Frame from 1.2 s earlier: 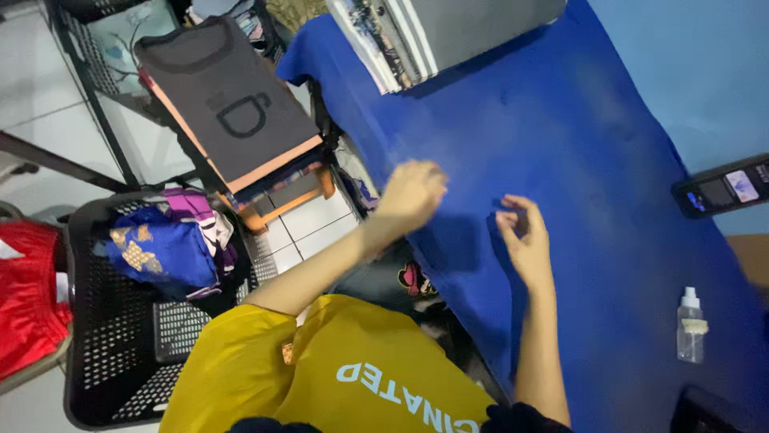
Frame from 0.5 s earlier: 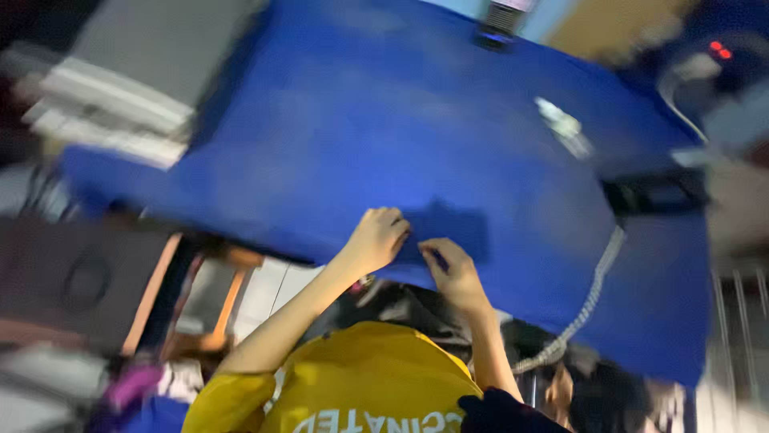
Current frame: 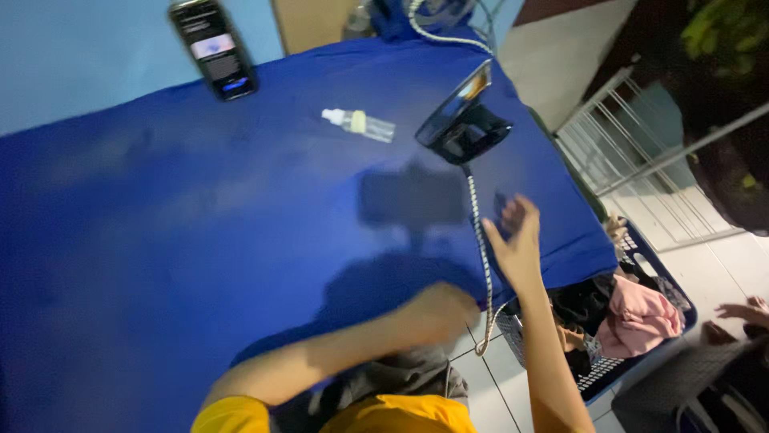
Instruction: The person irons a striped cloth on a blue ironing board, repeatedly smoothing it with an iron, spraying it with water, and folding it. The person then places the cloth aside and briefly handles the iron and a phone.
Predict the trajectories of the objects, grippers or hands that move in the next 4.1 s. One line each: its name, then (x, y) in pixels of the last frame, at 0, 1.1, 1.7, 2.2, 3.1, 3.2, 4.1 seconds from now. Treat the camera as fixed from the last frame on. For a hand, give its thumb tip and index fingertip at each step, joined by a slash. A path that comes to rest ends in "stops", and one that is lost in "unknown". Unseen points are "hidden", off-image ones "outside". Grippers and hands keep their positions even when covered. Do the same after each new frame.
black clothes iron: (463, 123) (460, 143) stops
white plug with braided cord: hidden hidden outside (431, 3) (432, 46) (425, 60) (425, 60)
left hand: (449, 334)/(454, 326) (444, 252)/(441, 251) (446, 254)/(444, 253) (447, 252)/(447, 252) (449, 250)/(447, 249) (448, 249)/(447, 247) (454, 242)/(455, 238)
right hand: (486, 224)/(519, 198) (486, 173)/(491, 157) (433, 6)/(423, 28) (428, 6)/(424, 21) (448, 31)/(441, 42) (460, 57)/(455, 64) (468, 257)/(472, 250)

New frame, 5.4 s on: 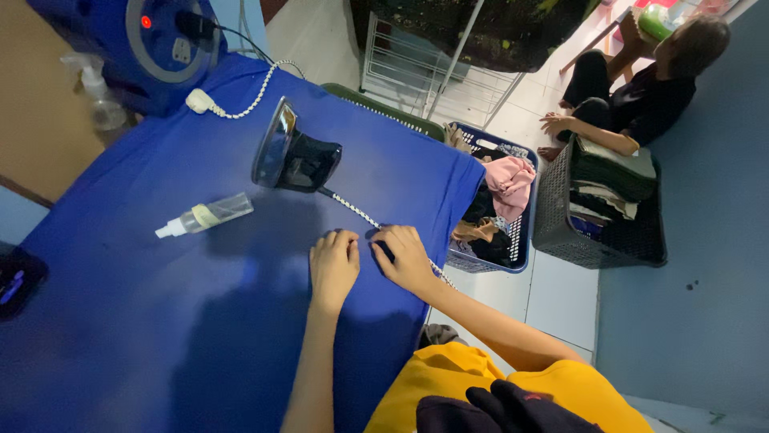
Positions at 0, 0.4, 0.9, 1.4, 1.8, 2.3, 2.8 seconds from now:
black smartphone: (17, 281) (17, 281) (17, 281) (17, 281) (17, 281) outside hidden
left hand: (355, 244)/(353, 238) (355, 243)/(353, 238) (347, 243)/(346, 238) (213, 214)/(214, 213) (19, 255)/outside outside unknown
right hand: (373, 248)/(375, 238) (375, 249)/(375, 240) (375, 248)/(375, 241) (371, 229)/(372, 226) (362, 222)/(365, 221) (373, 242)/(375, 239) (372, 256)/(374, 252)

